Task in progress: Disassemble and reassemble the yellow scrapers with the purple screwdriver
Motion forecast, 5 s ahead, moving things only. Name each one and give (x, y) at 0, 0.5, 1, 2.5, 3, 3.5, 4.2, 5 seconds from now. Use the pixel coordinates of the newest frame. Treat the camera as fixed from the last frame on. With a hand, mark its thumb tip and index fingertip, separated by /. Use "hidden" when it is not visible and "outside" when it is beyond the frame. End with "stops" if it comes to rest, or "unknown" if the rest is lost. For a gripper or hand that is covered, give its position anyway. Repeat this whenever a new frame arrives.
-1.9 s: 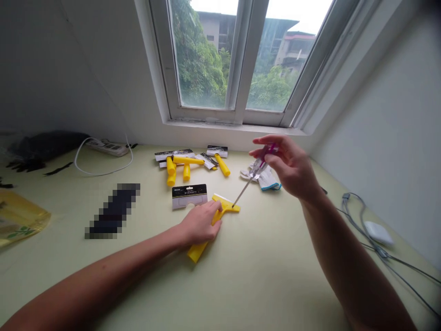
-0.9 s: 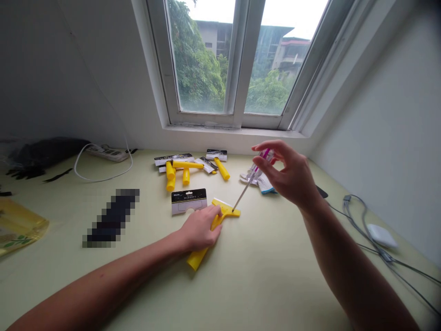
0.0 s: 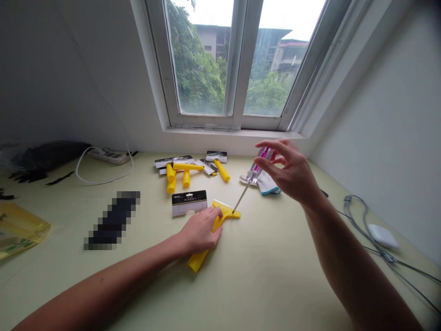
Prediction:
purple screwdriver: (252, 177) (252, 177) (251, 178) (255, 174) (261, 172) (261, 171) (258, 173) (242, 176)
left hand: (222, 227)/(222, 221) (221, 227)/(231, 212) stops
right hand: (257, 161)/(256, 148) (255, 164)/(260, 145) (257, 162)/(254, 148) (265, 156)/(261, 141) (271, 152)/(269, 141) (272, 150)/(271, 138) (268, 152)/(266, 141) (257, 157)/(256, 144)

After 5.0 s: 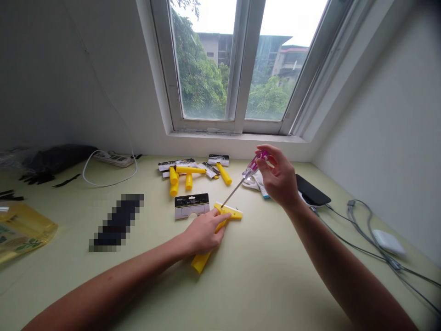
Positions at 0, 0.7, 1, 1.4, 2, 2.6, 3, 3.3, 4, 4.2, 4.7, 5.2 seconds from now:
purple screwdriver: (244, 179) (230, 178) (235, 177) (237, 176) (226, 176) (230, 176) (226, 175) (227, 174) (232, 178) (230, 179) (229, 178) (228, 176)
right hand: (258, 161)/(257, 148) (230, 159)/(228, 144) (241, 156)/(239, 140) (244, 154)/(243, 140) (229, 159)/(225, 140) (226, 152)/(228, 143) (223, 153)/(222, 143) (229, 156)/(226, 141) (236, 154)/(230, 143) (234, 155)/(226, 148) (229, 157)/(231, 146) (230, 159)/(224, 146)

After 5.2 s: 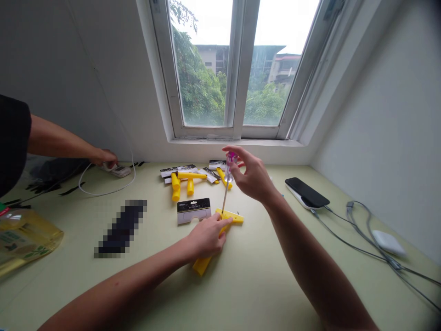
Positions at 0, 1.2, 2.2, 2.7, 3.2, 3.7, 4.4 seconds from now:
purple screwdriver: (227, 180) (228, 181) (230, 182) (235, 182) (233, 182) (233, 183) (238, 180)
right hand: (229, 164)/(223, 152) (231, 165)/(224, 152) (230, 165)/(230, 155) (234, 167)/(233, 156) (234, 167)/(227, 154) (237, 163)/(228, 152) (242, 161)/(233, 151)

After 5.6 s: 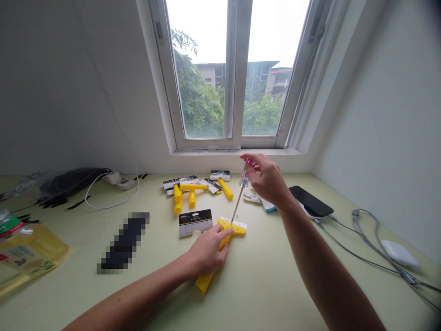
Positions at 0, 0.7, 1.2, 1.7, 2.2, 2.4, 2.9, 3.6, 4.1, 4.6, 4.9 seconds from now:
purple screwdriver: (242, 188) (248, 189) (264, 196) (245, 208) stops
yellow scraper handle: (212, 264) (212, 263) (213, 264) (209, 255) (202, 265) (200, 265) (203, 270) (220, 281) (221, 278) stops
yellow clamp plate: hidden hidden hidden (238, 231) (237, 222) (237, 218) (237, 209) (253, 238) (259, 239) stops
left hand: (227, 245)/(236, 231) (228, 243)/(235, 230) (228, 242)/(233, 228) (220, 231)/(221, 216) (220, 233)/(221, 229) (220, 231)/(219, 237) (224, 242)/(221, 232) (229, 244)/(225, 231) (222, 236)/(224, 229) (227, 247)/(227, 245) (226, 248)/(227, 246)
right hand: (247, 166)/(239, 158) (252, 164)/(245, 158) (262, 161)/(257, 153) (245, 202)/(243, 202) (235, 230)/(232, 225) (234, 233)/(232, 231) (245, 210)/(241, 209) (259, 233)/(251, 235) (247, 218)/(243, 221) (241, 232)/(238, 235) (244, 232)/(244, 233)

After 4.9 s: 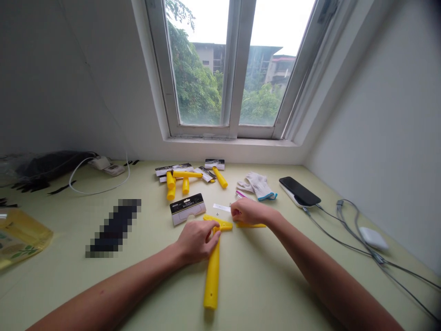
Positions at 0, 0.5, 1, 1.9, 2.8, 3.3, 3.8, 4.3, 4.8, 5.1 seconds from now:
yellow scraper handle: (214, 260) (212, 262) (214, 261) (213, 260) (224, 269) (223, 273) (222, 272) (222, 274) (222, 273) (224, 276)
metal scraper blade: (223, 208) (220, 209) (221, 210) (216, 217) (213, 221) (212, 222) (212, 221) (214, 222) (211, 223) (211, 225)
left hand: (219, 233)/(219, 231) (218, 234)/(219, 232) (217, 235)/(219, 230) (206, 221)/(211, 215) (213, 232)/(216, 221) (211, 233)/(217, 220) (210, 233)/(216, 217) (210, 222)/(215, 220) (212, 222)/(214, 220) (211, 225)/(214, 222)
right hand: (236, 218)/(236, 220) (233, 210)/(235, 212) (235, 212)/(237, 213) (229, 217)/(228, 216) (226, 220)/(226, 223) (226, 223)/(227, 226) (226, 224)/(227, 227) (223, 222)/(224, 225) stops

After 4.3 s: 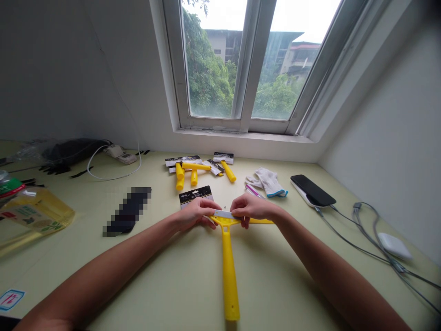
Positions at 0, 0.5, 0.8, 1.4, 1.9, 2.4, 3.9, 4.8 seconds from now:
yellow scraper handle: (229, 264) (229, 263) (231, 267) (228, 263) (225, 256) (222, 255) (224, 252) (224, 252)
yellow clamp plate: (260, 222) (260, 222) (260, 222) (260, 222) (260, 222) (260, 222) (223, 201) (223, 209)
left hand: (218, 214)/(222, 212) (220, 214)/(222, 212) (219, 217)/(222, 214) (219, 211)/(221, 209) (218, 206)/(225, 210) (218, 206)/(223, 209) (213, 201)/(220, 202) (213, 201)/(218, 200)
right hand: (231, 215)/(232, 218) (229, 214)/(232, 217) (228, 215)/(231, 219) (230, 216)/(233, 219) (230, 212)/(231, 214) (246, 202)/(244, 202) (231, 201)/(242, 200) (231, 204)/(229, 204)

